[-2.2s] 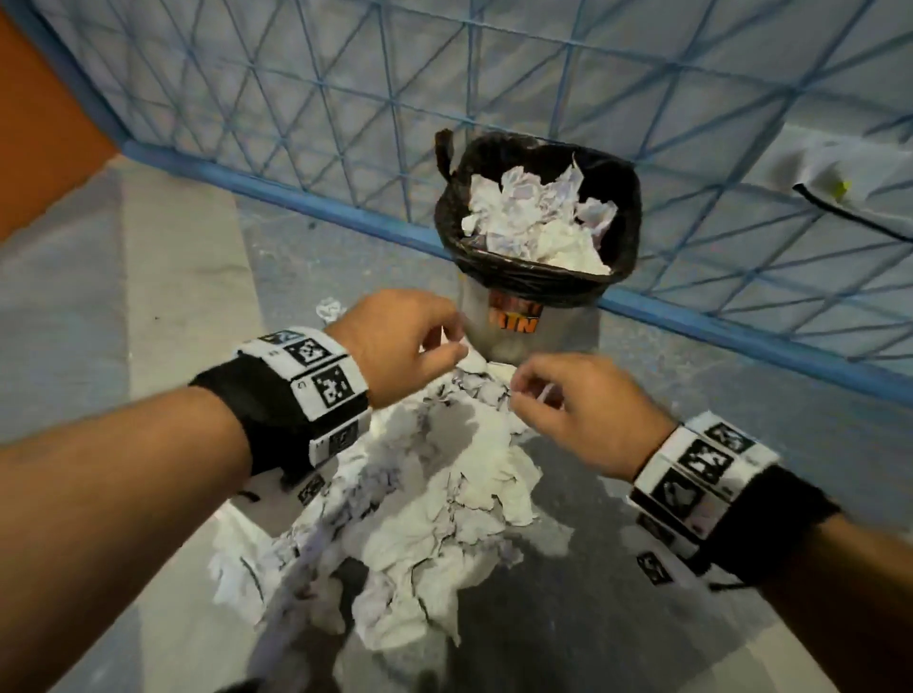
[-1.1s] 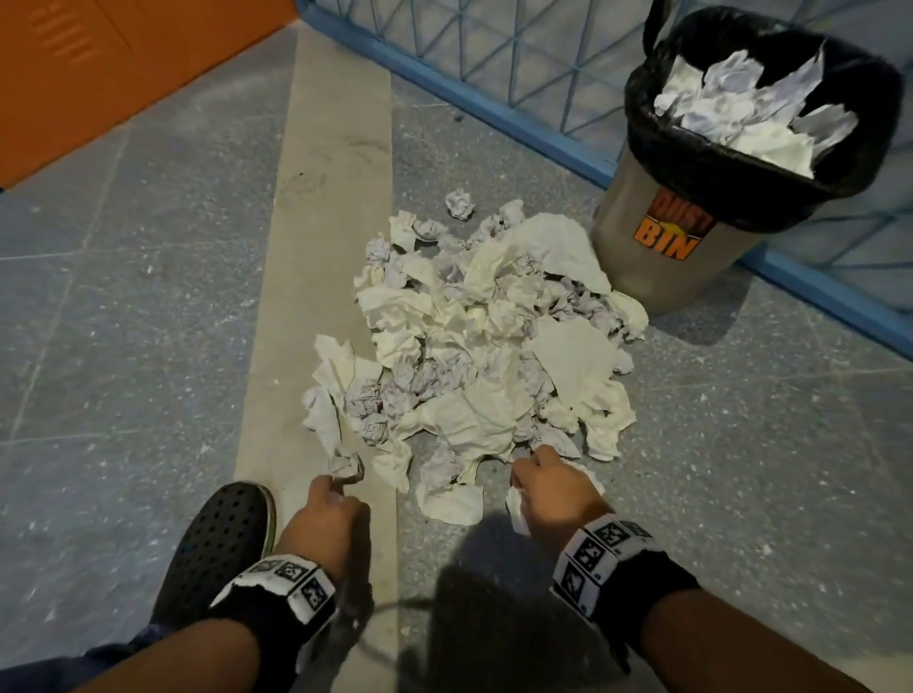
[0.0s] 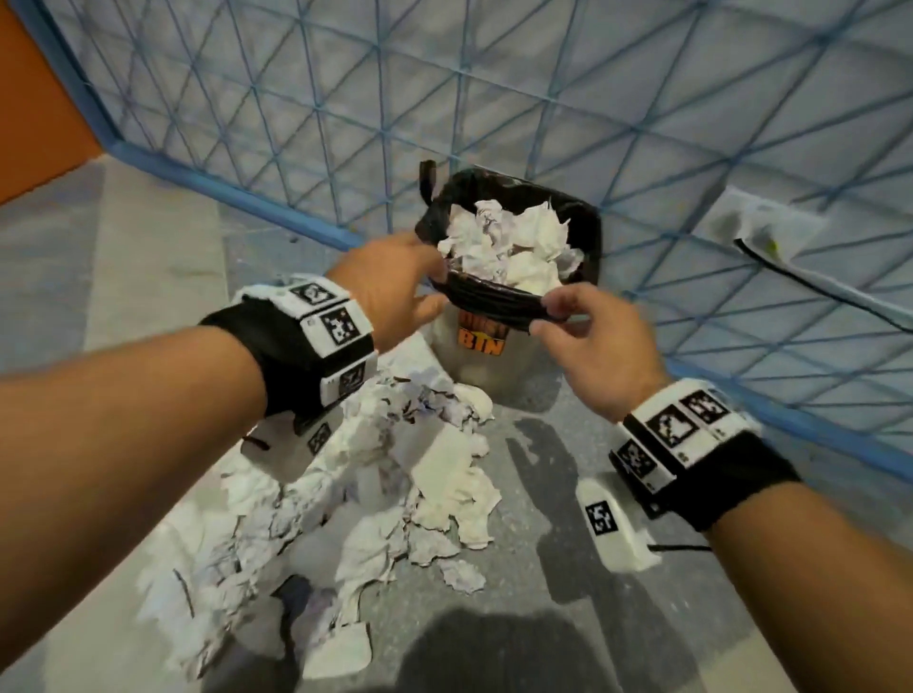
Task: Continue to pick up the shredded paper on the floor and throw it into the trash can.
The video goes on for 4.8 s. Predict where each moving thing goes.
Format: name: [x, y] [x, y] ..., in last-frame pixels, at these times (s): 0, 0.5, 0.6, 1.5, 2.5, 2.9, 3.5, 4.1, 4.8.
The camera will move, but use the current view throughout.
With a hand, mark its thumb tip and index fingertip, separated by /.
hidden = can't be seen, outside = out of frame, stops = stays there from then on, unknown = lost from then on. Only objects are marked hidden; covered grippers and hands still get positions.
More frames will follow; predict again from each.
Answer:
handful of white paper: hidden [353, 520] [354, 523] [500, 150] [471, 240] [471, 240] [471, 240] hidden hidden
handful of crumpled paper scraps: hidden [418, 539] [419, 539] [590, 177] [547, 234] stops
torn white paper sheet: [442, 460] [442, 460] [442, 460] [442, 460] [442, 460] [337, 491] [343, 507] [516, 195] [558, 271]
left hand: [451, 303]/[444, 275] [355, 587]/[369, 538] [352, 570]/[361, 545] [498, 166]/[498, 144] [415, 254]/[405, 251] [291, 501]/[320, 457] [280, 483]/[306, 477] [425, 140]/[456, 124] [520, 245]/[512, 253]
right hand: [532, 325]/[538, 304] [415, 567]/[419, 516] [430, 556]/[421, 522] [543, 224]/[552, 187] [491, 256]/[489, 252] [348, 539]/[378, 499] [372, 501]/[360, 500] [432, 332]/[437, 336] [463, 500]/[467, 492]

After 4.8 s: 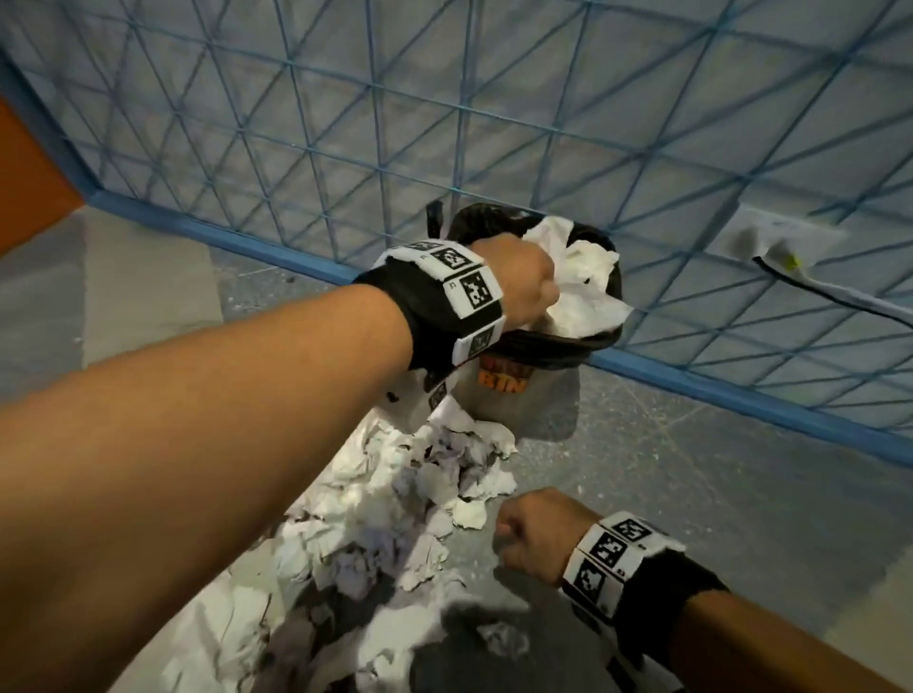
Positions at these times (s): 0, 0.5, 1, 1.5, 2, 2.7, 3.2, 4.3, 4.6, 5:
wad of crumpled printed paper: hidden [410, 541] [405, 570] [453, 366] [524, 281] [527, 285] [527, 285] hidden hidden hidden
bunch of torn white paper: hidden [388, 634] [388, 634] [388, 634] [388, 634] [388, 634] [346, 649] [532, 295] [532, 285] [545, 289]
left hand: [547, 289]/[535, 294] [390, 517]/[406, 484] [376, 573]/[392, 539] [436, 362]/[449, 334] [496, 295]/[495, 296] [340, 488]/[352, 461] [320, 646]/[341, 613] [526, 304]/[532, 286] [514, 297]/[503, 298] [521, 258]/[519, 239]
right hand: [507, 555]/[508, 544] [403, 578]/[417, 530] [411, 583]/[416, 553] [468, 386]/[477, 378] [543, 295]/[543, 289] [436, 472]/[439, 437] [359, 680]/[383, 669] [542, 316]/[551, 320] [539, 314]/[545, 320] [562, 264]/[549, 260]

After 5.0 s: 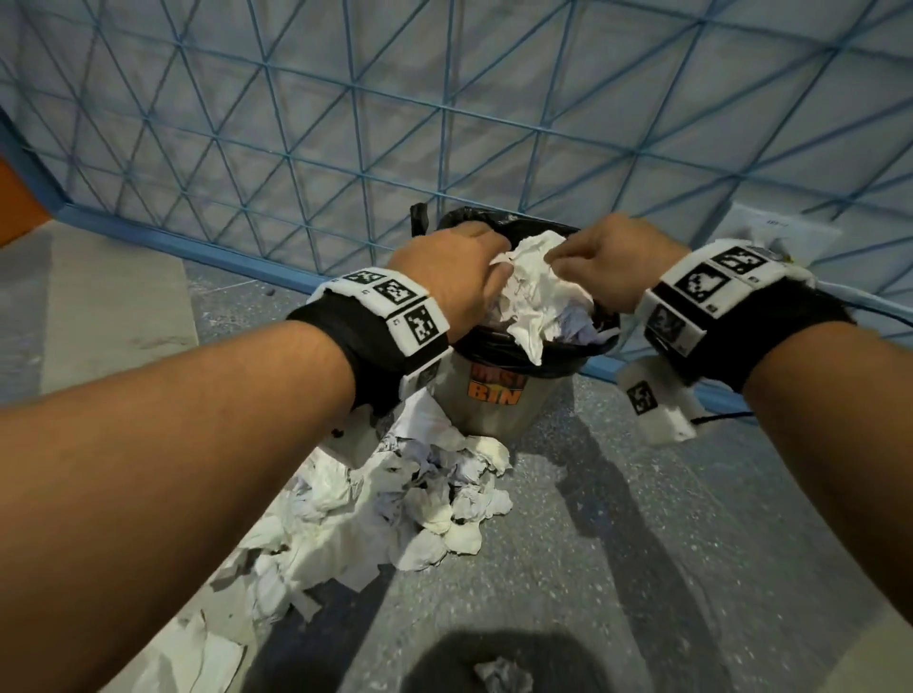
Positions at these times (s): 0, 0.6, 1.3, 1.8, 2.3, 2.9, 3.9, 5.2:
small grey crumpled paper: [504, 674] [500, 677] [455, 653] [595, 232] hidden hidden hidden hidden
crumpled white paper strip: outside outside outside [501, 215] [502, 271] hidden hidden hidden
bunch of white and grey paper: [193, 657] [193, 657] [193, 657] [193, 657] hidden hidden [208, 672] [428, 264]
left hand: [512, 258]/[509, 240] outside/[391, 673] outside [487, 225]/[482, 209] [518, 302]/[499, 311] [301, 335]/[277, 312] outside [359, 285]/[339, 186]
right hand: [555, 265]/[541, 261] [489, 677]/[493, 622] [448, 675]/[445, 655] [579, 246]/[581, 237] [531, 316]/[560, 326] [439, 236]/[426, 217] outside [469, 254]/[452, 227]

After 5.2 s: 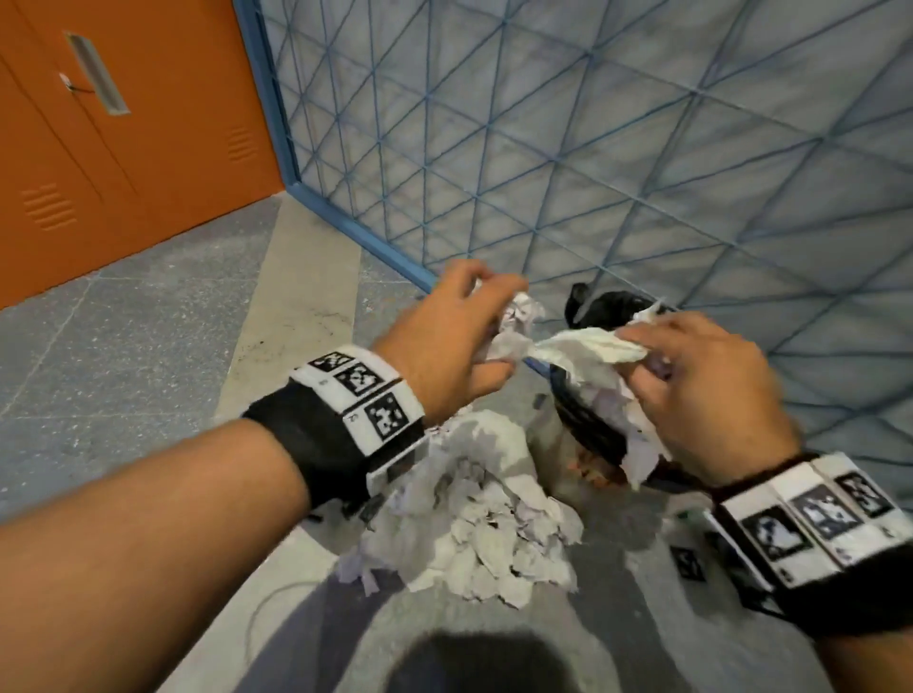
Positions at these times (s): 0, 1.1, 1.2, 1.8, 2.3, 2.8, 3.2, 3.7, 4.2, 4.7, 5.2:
bunch of white and grey paper: [578, 357] [664, 389] [652, 385] [652, 385] [652, 385] hidden hidden hidden hidden hidden hidden
clump of crumpled paper: [492, 536] [492, 536] [492, 536] [455, 520] [465, 513] [669, 359] [652, 391] [659, 385] [659, 385] [659, 385] hidden
large crumpled white paper sheets: [482, 446] [482, 446] [482, 446] [482, 446] [482, 446] [482, 446] [482, 446] [482, 446] [471, 484] [456, 507] [620, 342]
left hand: [517, 371]/[528, 282] [654, 394]/[647, 352] [671, 369]/[662, 305] [420, 533]/[426, 481] [428, 468]/[444, 443] [663, 375]/[662, 358] [620, 416]/[600, 409] [676, 329]/[657, 312] [425, 569]/[424, 507] [397, 529]/[407, 517] [561, 274]/[571, 262]
right hand: [622, 367]/[613, 337] [705, 391]/[698, 384] [679, 418]/[672, 406] [475, 575]/[489, 519] [494, 547]/[484, 515] [688, 386]/[705, 359] [666, 425]/[687, 425] [718, 373]/[736, 321] [488, 527]/[501, 483] [496, 507]/[494, 495] [685, 371]/[693, 336]

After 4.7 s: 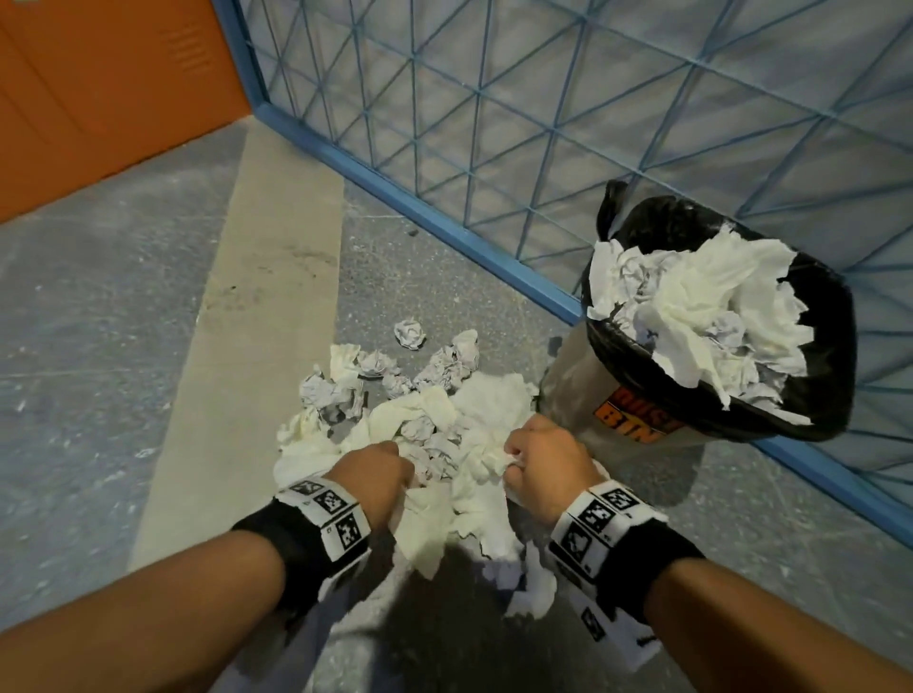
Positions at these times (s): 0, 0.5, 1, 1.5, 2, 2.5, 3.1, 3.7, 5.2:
large crumpled white paper sheets: [464, 464] [708, 227] [697, 292] [741, 306] [747, 285] stops
small white paper scraps: [525, 583] [525, 583] [525, 583] [525, 583] [525, 583] [505, 565] [500, 573] [710, 325] hidden
white crumpled paper wad: hidden [582, 474] [582, 474] [582, 474] [582, 474] [582, 474] [582, 474] [582, 474] [522, 521]
left hand: [397, 491]/[408, 477] [634, 97]/[648, 80] [663, 317]/[657, 332] [748, 276]/[753, 233] [645, 222]/[625, 214] [474, 583]/[487, 518] [446, 500]/[456, 479] [684, 312]/[671, 305] [491, 507]/[503, 485]
right hand: [511, 463]/[508, 449] [849, 239]/[864, 181] [725, 345]/[719, 325] [789, 303]/[794, 238] [698, 447]/[689, 410] [448, 611]/[493, 541] [488, 587]/[490, 567] [702, 336]/[727, 324] [549, 538]/[552, 523]

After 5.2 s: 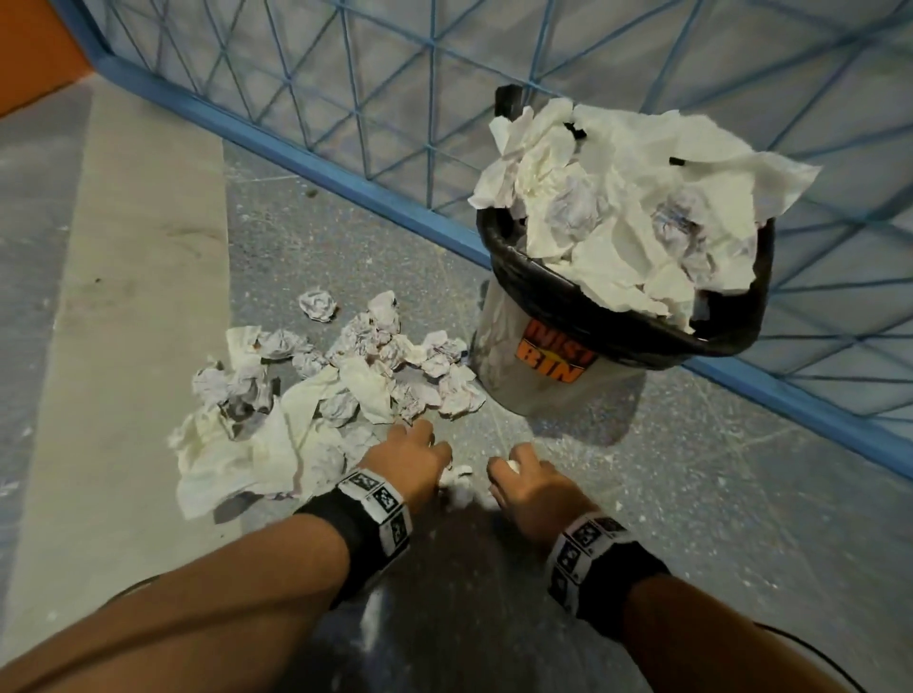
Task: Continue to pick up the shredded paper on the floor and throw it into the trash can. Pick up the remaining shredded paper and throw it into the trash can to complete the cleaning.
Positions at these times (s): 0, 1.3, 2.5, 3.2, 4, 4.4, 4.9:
white crumpled paper wad: [464, 483] [638, 245] hidden hidden hidden hidden hidden
crumpled cream paper sheet: [271, 450] hidden [325, 481] outside [644, 224] [596, 173] [596, 173]
small printed paper ball: hidden [439, 524] [366, 546] [894, 94] hidden hidden hidden
left hand: [428, 475]/[440, 449] [609, 229]/[599, 218] [297, 500]/[309, 479] outside [632, 234]/[602, 200] [477, 129]/[444, 86] [196, 518]/[216, 420]
right hand: [492, 495]/[495, 479] [644, 292]/[655, 221] [378, 545]/[374, 542] [797, 124]/[803, 101] [692, 257]/[686, 257] [680, 144]/[676, 106] [199, 628]/[299, 510]

